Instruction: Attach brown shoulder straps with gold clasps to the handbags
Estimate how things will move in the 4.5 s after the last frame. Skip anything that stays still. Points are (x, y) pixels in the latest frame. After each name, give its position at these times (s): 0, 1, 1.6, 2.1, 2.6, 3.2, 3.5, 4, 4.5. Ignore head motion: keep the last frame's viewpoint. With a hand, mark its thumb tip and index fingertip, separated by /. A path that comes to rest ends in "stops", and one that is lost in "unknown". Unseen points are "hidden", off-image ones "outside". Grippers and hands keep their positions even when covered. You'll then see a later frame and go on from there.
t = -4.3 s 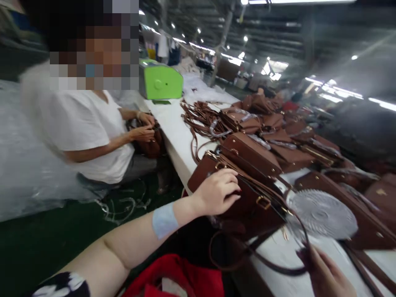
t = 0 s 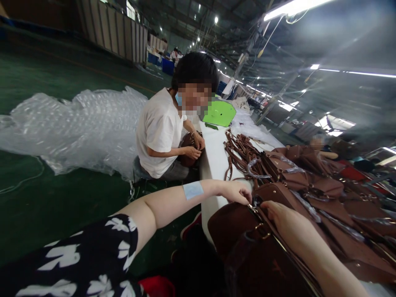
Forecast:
brown handbag with gold dragonfly emblem: (259, 253) (255, 249) (237, 228) (248, 246) (264, 265) (253, 248) stops
left hand: (247, 205)/(250, 208) (248, 205)/(245, 203) (256, 219)/(244, 212) (252, 205)/(251, 209) (256, 212)/(250, 212) (253, 196)/(251, 195) (248, 201)/(245, 193) (249, 196)/(247, 198) (246, 193)/(244, 197)
right hand: (271, 214)/(260, 209) (260, 213)/(252, 215) (261, 221)/(248, 210) (260, 211)/(250, 208) (260, 206)/(252, 207) (253, 199)/(248, 200) (258, 196)/(256, 199) (254, 202)/(251, 209) (250, 198)/(246, 204)

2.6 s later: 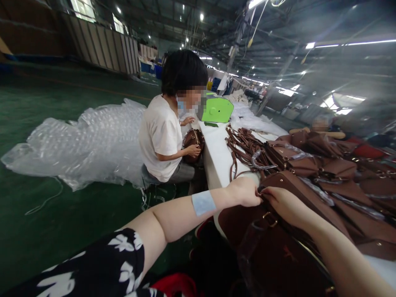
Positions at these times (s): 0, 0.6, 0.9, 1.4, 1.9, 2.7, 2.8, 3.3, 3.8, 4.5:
brown handbag with gold dragonfly emblem: (272, 250) (256, 234) stops
left hand: (262, 202)/(256, 202) (256, 186)/(255, 186) (253, 192)/(250, 185) (254, 187)/(252, 190) (251, 184)/(249, 189) (251, 176)/(250, 188) (252, 176)/(251, 188) (253, 189)/(252, 193) (254, 191)/(255, 189) (255, 190)/(252, 193)
right hand: (265, 195)/(258, 197) (257, 189)/(253, 191) (262, 186)/(261, 189) (259, 193)/(257, 199) (255, 189)/(252, 195) (251, 196)/(250, 195) (252, 196)/(251, 188) (258, 190)/(253, 191) (258, 190)/(254, 193) (254, 196)/(251, 202)

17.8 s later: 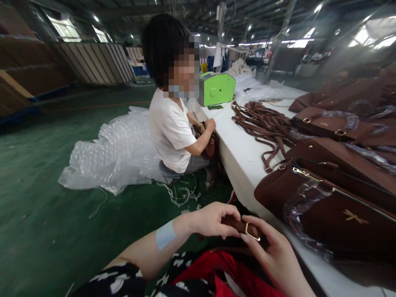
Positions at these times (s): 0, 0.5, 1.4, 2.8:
brown shoulder strap with gold buckle: (249, 230) (255, 227) (261, 221) (269, 222)
left hand: (242, 238)/(238, 226) (245, 233)/(245, 241) (246, 220)/(246, 231) (250, 222)/(252, 228)
right hand: (245, 236)/(244, 218) (265, 227)/(263, 217) (267, 225)/(265, 211) (270, 228)/(269, 216)

